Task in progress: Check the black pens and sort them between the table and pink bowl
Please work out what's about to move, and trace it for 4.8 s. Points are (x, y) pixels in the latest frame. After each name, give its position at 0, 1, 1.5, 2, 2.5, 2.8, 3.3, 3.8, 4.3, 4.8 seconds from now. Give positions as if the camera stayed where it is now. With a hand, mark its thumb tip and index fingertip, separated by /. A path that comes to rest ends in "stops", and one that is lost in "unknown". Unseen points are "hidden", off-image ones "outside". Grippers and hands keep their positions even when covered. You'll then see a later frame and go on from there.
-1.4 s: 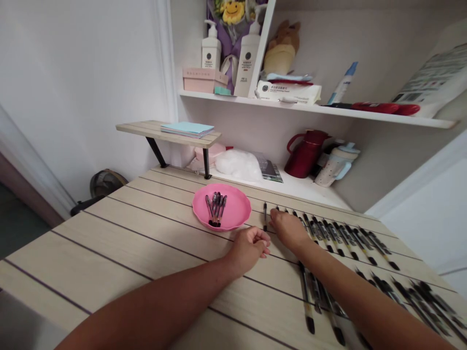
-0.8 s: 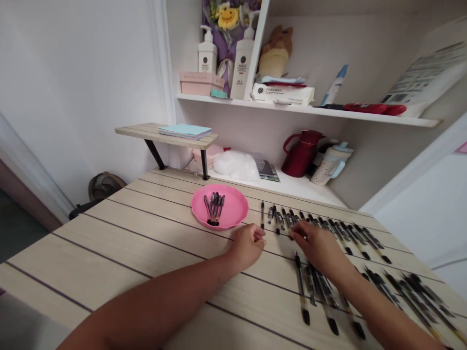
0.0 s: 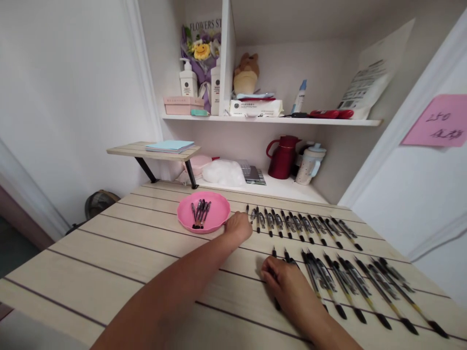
black pen: hidden hidden (214, 202) (256, 261) (261, 269) (252, 267) (242, 248) (242, 254) (244, 259) (246, 261)
clear pen cap: hidden hidden (220, 197) (243, 218) (279, 249) (284, 240) (278, 237) (261, 256) (258, 266) (259, 269)
left hand: (246, 224)/(246, 222) (200, 223)/(197, 219) (212, 211)/(212, 206) (268, 264)/(266, 258) (269, 272)/(269, 268) (262, 264)/(264, 256) (248, 250)/(251, 240) (248, 251)/(251, 242) (251, 255)/(254, 247) (252, 257)/(257, 250)
right hand: (268, 273)/(266, 280) (263, 273)/(261, 280) (266, 259)/(264, 266) (263, 238)/(257, 248) (277, 232)/(270, 235) (284, 228)/(277, 223) (280, 230)/(276, 226) (266, 246)/(266, 242) (265, 254)/(263, 254) (267, 250)/(264, 252)

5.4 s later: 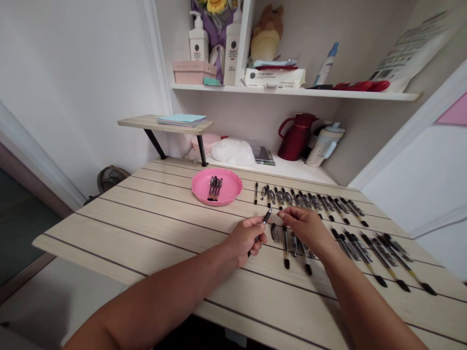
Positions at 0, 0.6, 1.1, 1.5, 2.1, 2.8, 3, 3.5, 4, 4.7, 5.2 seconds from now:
black pen: (260, 229) (263, 232) (265, 232) (266, 233) (266, 233) (256, 228) (256, 230) (260, 229) (261, 237) (264, 238) (266, 238)
left hand: (268, 226)/(271, 222) (273, 230)/(275, 230) (273, 229)/(273, 231) (274, 231)/(275, 232) (274, 230)/(275, 232) (263, 222)/(263, 218) (261, 223)/(260, 222) (264, 222)/(262, 219) (269, 230)/(269, 230) (270, 232)/(271, 230) (269, 229)/(267, 226)
right hand: (279, 215)/(278, 219) (276, 210)/(277, 216) (281, 209)/(276, 212) (278, 210)/(276, 216) (280, 211)/(275, 212) (280, 222)/(283, 223) (281, 238)/(280, 235) (285, 249)/(276, 251) (283, 250)/(277, 252) (296, 248)/(291, 247) (306, 254)/(301, 251)

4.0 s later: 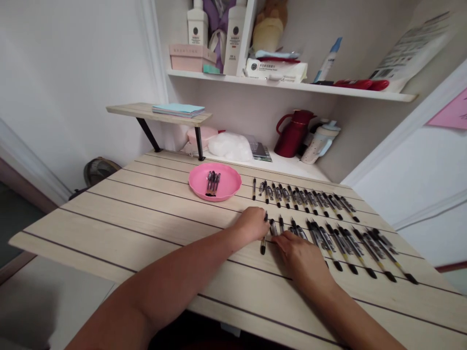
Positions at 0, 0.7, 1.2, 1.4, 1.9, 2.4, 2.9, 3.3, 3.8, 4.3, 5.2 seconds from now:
pink bowl: (215, 181) (215, 181) (215, 181) (215, 181) (215, 181) (192, 183) (178, 181) stops
black pen: (264, 233) (266, 234) (269, 235) (274, 237) stops
black pen: hidden hidden hidden hidden hidden (185, 184) (260, 213) (264, 232) (263, 230) (265, 233) (244, 217)
clear pen cap: hidden hidden hidden hidden hidden hidden (278, 195) (283, 214) (284, 215) (303, 204) (263, 215)
left hand: (267, 226)/(267, 225) (269, 228)/(269, 225) (267, 224)/(265, 222) (262, 211)/(260, 207) (210, 193)/(209, 188) (184, 193)/(183, 188) (258, 207)/(257, 203) (276, 229)/(269, 226) (275, 228)/(277, 228) (274, 231)/(278, 227) (251, 213)/(252, 213)
right hand: (282, 246)/(276, 248) (295, 243)/(289, 242) (304, 249)/(299, 246) (298, 251)/(292, 248) (274, 239)/(267, 241) (275, 241)/(268, 243) (277, 203)/(267, 205) (280, 203)/(278, 210) (281, 204)/(272, 210) (302, 200)/(293, 199) (257, 214)/(259, 210)

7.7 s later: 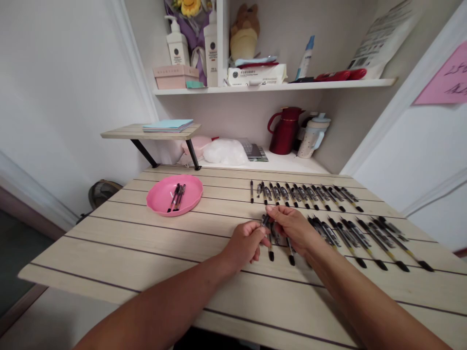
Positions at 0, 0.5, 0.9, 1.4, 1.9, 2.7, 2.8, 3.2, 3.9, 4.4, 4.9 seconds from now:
black pen: (258, 233) (257, 234) (257, 233) (256, 234) (254, 229) (254, 230) (256, 231) (261, 235) (259, 243) stops
left hand: (266, 229)/(268, 234) (265, 225)/(266, 231) (263, 225)/(265, 230) (263, 225)/(265, 230) (259, 225)/(260, 228) (254, 218)/(251, 216) (256, 217)/(253, 218) (262, 224)/(259, 223) (258, 225)/(257, 230) (264, 221)/(257, 226) (264, 218)/(258, 224)
right hand: (268, 207)/(273, 220) (268, 208)/(266, 212) (268, 206)/(268, 213) (266, 209)/(267, 215) (278, 201)/(277, 200) (270, 216)/(274, 218) (268, 220)/(272, 222) (270, 225)/(272, 230) (267, 233)/(270, 236) (263, 228)/(264, 229) (266, 225)/(262, 228)

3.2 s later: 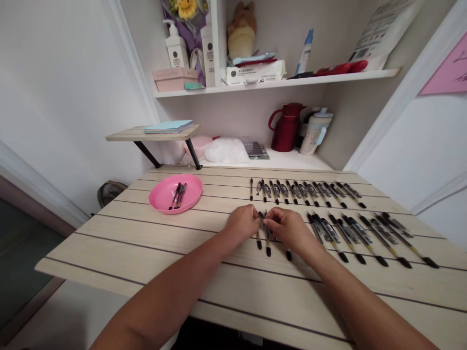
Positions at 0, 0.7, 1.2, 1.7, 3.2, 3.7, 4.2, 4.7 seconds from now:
right hand: (267, 221)/(269, 226) (264, 229)/(267, 232) (259, 224)/(260, 225) (262, 222)/(259, 225) (268, 234)/(269, 236) (271, 231)/(280, 241) (270, 238)/(280, 251) (280, 223)/(290, 239)

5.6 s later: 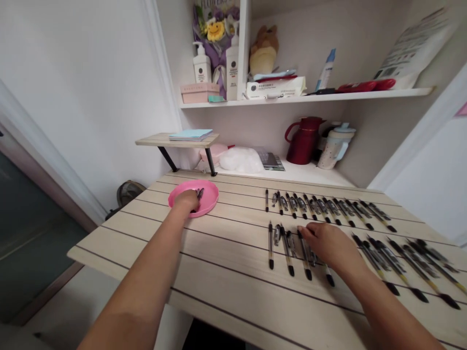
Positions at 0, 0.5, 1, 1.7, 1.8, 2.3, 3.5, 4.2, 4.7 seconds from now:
black pen: (197, 197) (215, 184) (289, 244) (289, 246) (284, 240) (248, 224) (251, 224) (258, 231) (259, 231)
clear pen cap: hidden (222, 174) (300, 227) (324, 217) (323, 219) (301, 213) (263, 236) hidden hidden
left hand: (198, 210)/(196, 207) (224, 194)/(220, 194) (300, 236)/(296, 239) (295, 241)/(303, 239) (289, 233)/(296, 230) (254, 218)/(257, 214) (256, 219)/(262, 217) (264, 227)/(267, 227) (264, 229)/(268, 229)
right hand: (300, 228)/(309, 242) (293, 223)/(298, 238) (303, 213)/(297, 220) (329, 206)/(324, 210) (328, 207)/(322, 212) (303, 206)/(299, 205) (275, 212)/(275, 220) (271, 211)/(273, 216) (273, 210)/(270, 215)

